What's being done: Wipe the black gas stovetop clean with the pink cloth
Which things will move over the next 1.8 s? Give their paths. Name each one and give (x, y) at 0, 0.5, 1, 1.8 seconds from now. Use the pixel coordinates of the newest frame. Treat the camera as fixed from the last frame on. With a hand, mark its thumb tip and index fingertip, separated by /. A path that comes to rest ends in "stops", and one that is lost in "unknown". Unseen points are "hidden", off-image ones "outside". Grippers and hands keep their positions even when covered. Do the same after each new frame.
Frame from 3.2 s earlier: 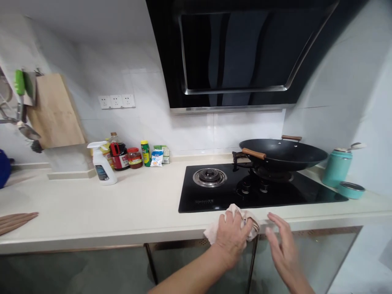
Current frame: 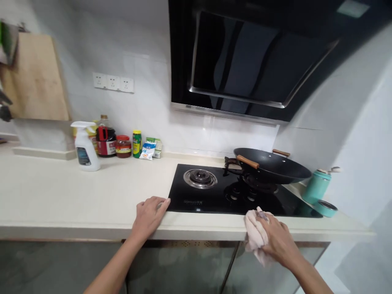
pink cloth: (257, 234) (175, 237) (160, 213) (174, 212)
left hand: (168, 200)/(169, 204) (164, 200)/(168, 200) (141, 214)/(141, 203) (172, 222)/(177, 207)
right hand: (262, 242)/(253, 219) (175, 248)/(171, 221) (156, 207)/(168, 189) (211, 217)/(209, 212)

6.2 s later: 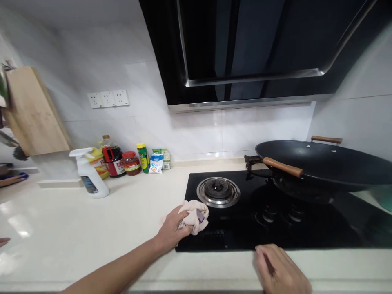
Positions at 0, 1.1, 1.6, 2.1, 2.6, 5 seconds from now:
pink cloth: (194, 216) (238, 290) outside (171, 286) (263, 286) (235, 169)
left hand: (190, 228)/(195, 221) outside/(247, 293) outside/(225, 282) (163, 239)/(166, 235) (163, 240)/(166, 240) unknown

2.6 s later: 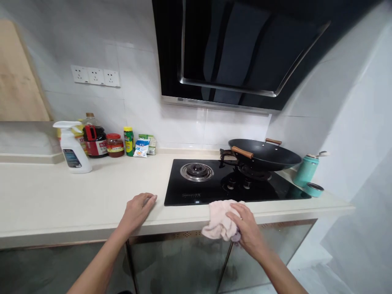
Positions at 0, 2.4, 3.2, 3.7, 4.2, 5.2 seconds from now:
pink cloth: (221, 220) (211, 160) (171, 162) (131, 187) (130, 226) (189, 227)
right hand: (233, 226)/(226, 216) (205, 159)/(207, 157) (163, 162)/(165, 160) (122, 192)/(116, 191) (126, 235)/(121, 235) (216, 227)/(204, 225)

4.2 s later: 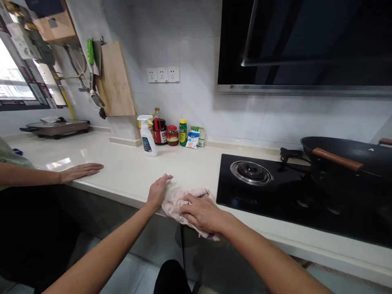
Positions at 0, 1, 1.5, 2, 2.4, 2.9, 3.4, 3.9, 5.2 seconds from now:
pink cloth: (187, 210) (244, 233) (232, 229) (149, 206) (181, 213) (266, 239) (211, 223) (228, 231) (223, 188)
left hand: (165, 175)/(172, 178) (242, 250)/(246, 218) (237, 242)/(243, 226) (147, 209)/(149, 199) (183, 218)/(185, 205) (295, 259)/(298, 241) (214, 230)/(220, 228) (240, 237)/(244, 222) (223, 171)/(226, 164)
right hand: (184, 217)/(180, 215) (285, 250)/(267, 240) (279, 220)/(274, 210) (278, 219)/(274, 210) (278, 216)/(274, 209) (298, 207)/(277, 207) (296, 210)/(277, 209) (296, 209)/(276, 208) (299, 205)/(281, 200)

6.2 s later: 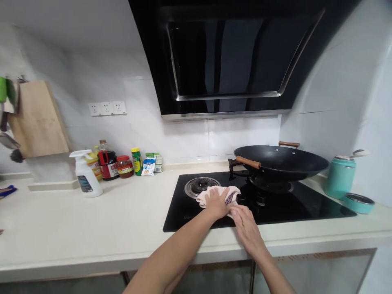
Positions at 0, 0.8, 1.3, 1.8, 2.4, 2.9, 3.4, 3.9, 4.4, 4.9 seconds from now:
pink cloth: (219, 197) (205, 210) (193, 222) (174, 221) (178, 207) (147, 243) (152, 200) (166, 200) (164, 244) (225, 233)
right hand: (234, 213)/(228, 210) (232, 216)/(227, 219) (229, 216)/(227, 220) (228, 221)/(228, 222) (227, 226)/(228, 220) (227, 228)/(228, 221) (225, 228)/(227, 221) (226, 224)/(227, 219) (231, 219)/(227, 215) (239, 223)/(236, 215)

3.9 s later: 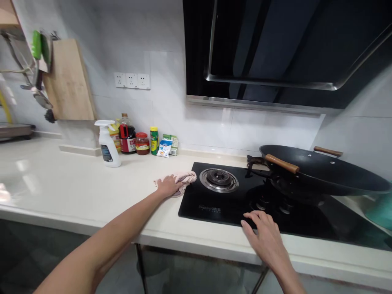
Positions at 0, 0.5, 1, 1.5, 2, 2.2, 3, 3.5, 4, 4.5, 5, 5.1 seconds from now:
pink cloth: (179, 183) (177, 227) (243, 231) (239, 232) (206, 226) (244, 228) (218, 217) (241, 235) (330, 249) (317, 259) (314, 256) (310, 256)
left hand: (184, 182)/(179, 178) (172, 235)/(177, 213) (267, 257)/(257, 220) (225, 238)/(222, 216) (184, 212)/(181, 205) (184, 211)/(182, 206) (185, 212)/(182, 205) (183, 209)/(181, 206) (184, 210)/(182, 205) stops
right hand: (244, 223)/(244, 217) (252, 219)/(245, 214) (265, 227)/(259, 217) (243, 240)/(242, 221) (212, 225)/(213, 223) (252, 224)/(251, 223) (216, 227)/(218, 217) (246, 239)/(247, 227) (334, 271)/(331, 255) (326, 284)/(325, 251) (328, 278)/(327, 252) (320, 278)/(319, 251)

